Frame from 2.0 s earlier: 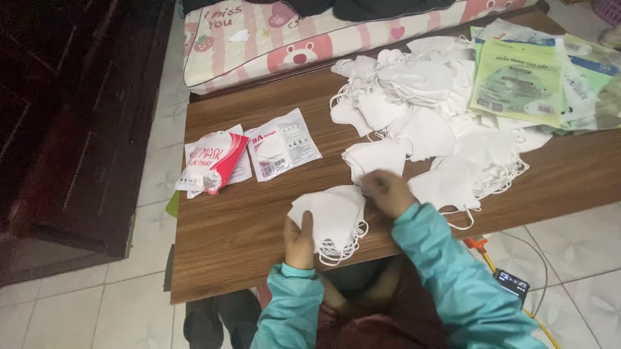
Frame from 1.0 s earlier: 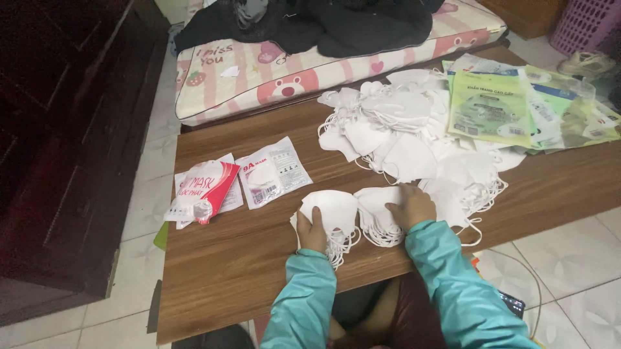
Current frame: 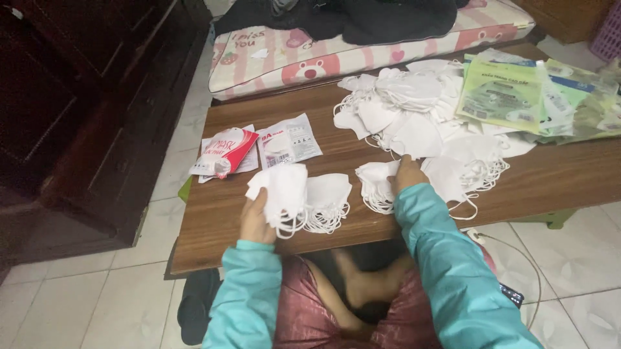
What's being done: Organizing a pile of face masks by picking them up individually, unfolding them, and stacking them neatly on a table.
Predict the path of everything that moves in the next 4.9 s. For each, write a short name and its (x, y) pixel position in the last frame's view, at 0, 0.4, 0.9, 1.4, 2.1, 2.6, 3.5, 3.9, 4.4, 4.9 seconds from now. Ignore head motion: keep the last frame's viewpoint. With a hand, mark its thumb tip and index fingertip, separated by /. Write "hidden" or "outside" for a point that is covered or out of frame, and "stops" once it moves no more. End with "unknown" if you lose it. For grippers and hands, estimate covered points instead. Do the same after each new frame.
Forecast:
small bunch of white face masks: (281, 189) (284, 196) (292, 180) (317, 160) (314, 158) (312, 159) (311, 154) (316, 163) (309, 162) (317, 164)
white folded face mask: (380, 175) (382, 174) (370, 158) (340, 153) (332, 151) (350, 146) hidden hidden hidden hidden
white folded face mask: hidden hidden hidden hidden hidden hidden (377, 174) (376, 173) (345, 158) (321, 163)
left hand: (263, 189)/(261, 183) (265, 189)/(261, 183) (277, 172)/(273, 166) (307, 148)/(304, 148) (298, 146)/(303, 147) (301, 148)/(305, 150) (294, 144)/(290, 139) (303, 156)/(308, 148) (306, 149)/(306, 146) (304, 153)/(305, 151)
right hand: (392, 178)/(404, 165) (389, 164)/(394, 152) (378, 149)/(381, 141) (348, 144)/(354, 141) (342, 141)/(343, 135) (361, 137)/(362, 132) (377, 172)/(385, 153) (385, 164)/(385, 156) (354, 145)/(356, 138) (359, 159)/(361, 150)

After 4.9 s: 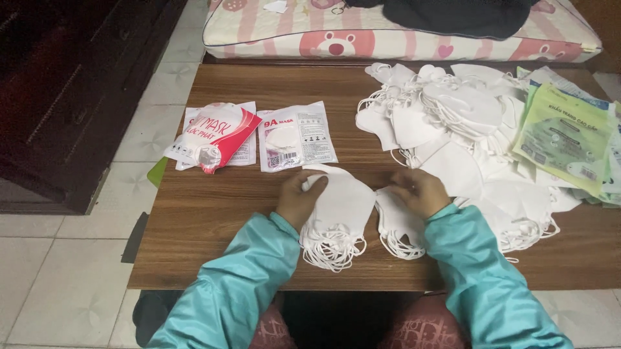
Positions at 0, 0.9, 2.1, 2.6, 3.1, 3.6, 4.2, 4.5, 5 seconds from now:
white folded face mask: (401, 210) (403, 209) (338, 196) hidden hidden hidden hidden hidden hidden
white folded face mask: hidden hidden (400, 203) (404, 189) (396, 213) (362, 211) (338, 188) hidden hidden
white folded face mask: hidden hidden hidden hidden hidden hidden (396, 202) (397, 200) (409, 194)
left hand: (326, 181)/(326, 176) (325, 186)/(326, 183) (313, 174)/(318, 173) (324, 183)/(324, 176) (327, 183)/(326, 179) (339, 191)/(340, 194) (312, 172)/(313, 171) (316, 174)/(317, 171) (320, 176)/(320, 173)
right hand: (390, 192)/(393, 180) (408, 192)/(409, 182) (402, 205)/(409, 187) (413, 178)/(418, 171) (401, 205)/(398, 198) (369, 202)/(369, 198) (401, 204)/(409, 186) (404, 203)/(410, 186) (422, 186)/(430, 164)

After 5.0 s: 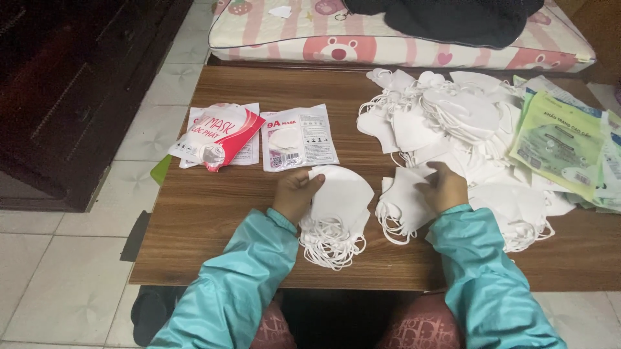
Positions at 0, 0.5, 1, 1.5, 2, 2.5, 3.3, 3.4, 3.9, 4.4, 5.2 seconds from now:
white folded face mask: (408, 195) (405, 192) (406, 188) (376, 211) (351, 207) (341, 193) hidden hidden hidden hidden hidden
white folded face mask: hidden hidden hidden hidden hidden (397, 196) (359, 202) (354, 203) (344, 193) hidden hidden
white folded face mask: hidden hidden hidden hidden hidden (440, 178) (440, 178) (440, 178) (440, 178) (437, 185) (384, 186)
left hand: (321, 176)/(321, 173) (322, 178)/(322, 176) (325, 180)/(325, 180) (328, 184)/(328, 184) (332, 187)/(332, 184) (316, 173)/(315, 169) (332, 187)/(329, 181) (335, 188)/(332, 183) (321, 176)/(320, 173) stops
right hand: (421, 188)/(429, 165) (418, 179)/(417, 170) (424, 171)/(423, 168) (379, 195)/(379, 192) (367, 201)/(365, 192) (403, 199)/(411, 179) (364, 202)/(368, 196) (359, 204)/(363, 196) (436, 172)/(443, 161) (451, 181)/(462, 159) (406, 176)/(402, 170)

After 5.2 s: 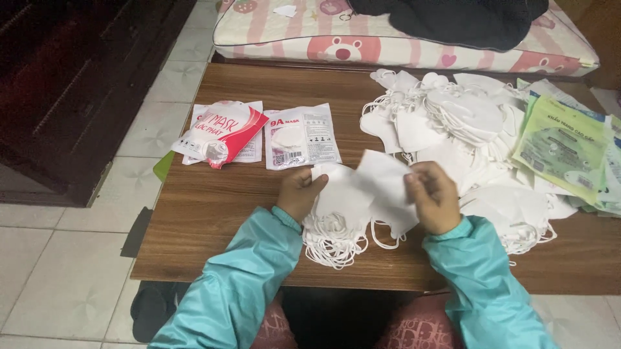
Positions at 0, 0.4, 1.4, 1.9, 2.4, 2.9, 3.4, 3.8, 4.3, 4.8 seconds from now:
stack of white face masks: (335, 229) (335, 229) (335, 229) (335, 229) (335, 229) (335, 229) (335, 229) (335, 229) (344, 212) (406, 189)
small bunch of white face masks: (340, 193) (342, 194) (333, 189) (335, 196) (339, 191) (339, 200) (336, 195) (350, 199) (290, 146) (309, 161)
white folded face mask: (386, 186) (351, 198) (335, 189) hidden hidden hidden hidden hidden hidden hidden
white folded face mask: (395, 213) (395, 205) (396, 193) (358, 195) (342, 191) hidden hidden hidden hidden hidden
white folded face mask: hidden hidden hidden hidden (391, 192) (394, 191) (373, 188) (353, 200) hidden hidden
left hand: (325, 177)/(324, 173) (329, 177)/(328, 174) (314, 171)/(312, 167) (322, 176)/(323, 172) (318, 173)/(316, 171) (316, 181)/(313, 178) (326, 178)/(323, 175) (332, 180)/(330, 176) (281, 146)/(278, 141) (292, 155)/(288, 150)
right hand: (408, 177)/(404, 171) (372, 188)/(369, 184) (407, 190)/(414, 182) (372, 192)/(373, 185) (388, 182)/(389, 169) (404, 196)/(414, 185) (382, 194)/(384, 186) (362, 201)/(370, 197) (329, 227)/(329, 199) (382, 222)/(374, 195)

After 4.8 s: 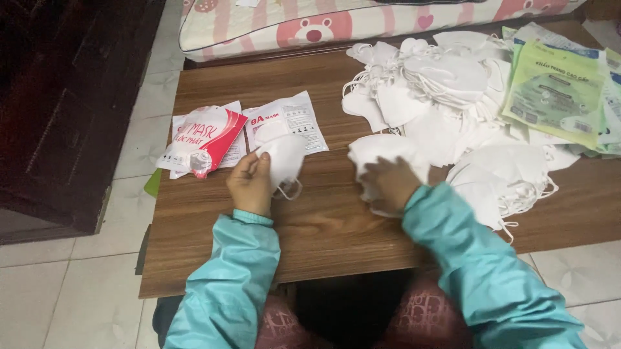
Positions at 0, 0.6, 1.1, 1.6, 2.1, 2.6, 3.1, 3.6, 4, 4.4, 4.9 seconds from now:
small bunch of white face masks: (282, 158) (310, 178) (308, 179) (308, 181) (320, 185) (319, 180) (318, 181) (316, 182) (315, 180) (313, 181) (321, 184)
white folded face mask: hidden (388, 151) (388, 152) (340, 181) (328, 185) (321, 180) hidden hidden hidden hidden hidden
white folded face mask: hidden hidden hidden hidden hidden (387, 156) (387, 156) (386, 157) (387, 158) (363, 167) (328, 186)
left hand: (263, 155)/(259, 151) (291, 164)/(289, 161) (293, 167)/(291, 162) (300, 168)/(297, 163) (304, 170)/(303, 163) (298, 167)/(296, 160) (297, 168)/(296, 161) (296, 168)/(295, 162) (295, 167)/(293, 161) (295, 166)/(294, 161) (301, 169)/(300, 164)
right hand: (371, 206)/(360, 180) (387, 164)/(400, 132) (401, 142)/(403, 136) (354, 165)/(352, 156) (340, 171)/(339, 166) (394, 156)/(410, 131) (395, 157)/(406, 130) (398, 153)/(402, 135) (402, 146)/(396, 138) (376, 153)/(375, 142) (341, 173)/(339, 169)

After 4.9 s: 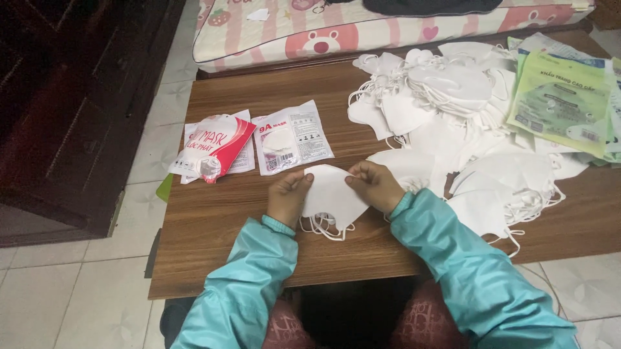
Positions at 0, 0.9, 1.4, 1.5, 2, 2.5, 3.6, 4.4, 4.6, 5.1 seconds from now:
white folded face mask: hidden (395, 165) (395, 168) (395, 167) (373, 172) (330, 191) (324, 188) hidden hidden hidden
white folded face mask: hidden hidden hidden hidden hidden (396, 169) (392, 165) (351, 182) (337, 189) (330, 188)
right hand: (348, 181)/(346, 177) (402, 168)/(416, 152) (402, 169)/(413, 144) (402, 170)/(413, 146) (371, 177)/(375, 164) (332, 191)/(339, 187) (403, 168)/(409, 147) (367, 174)/(363, 169) (352, 179)/(350, 176) (379, 162)/(380, 154)

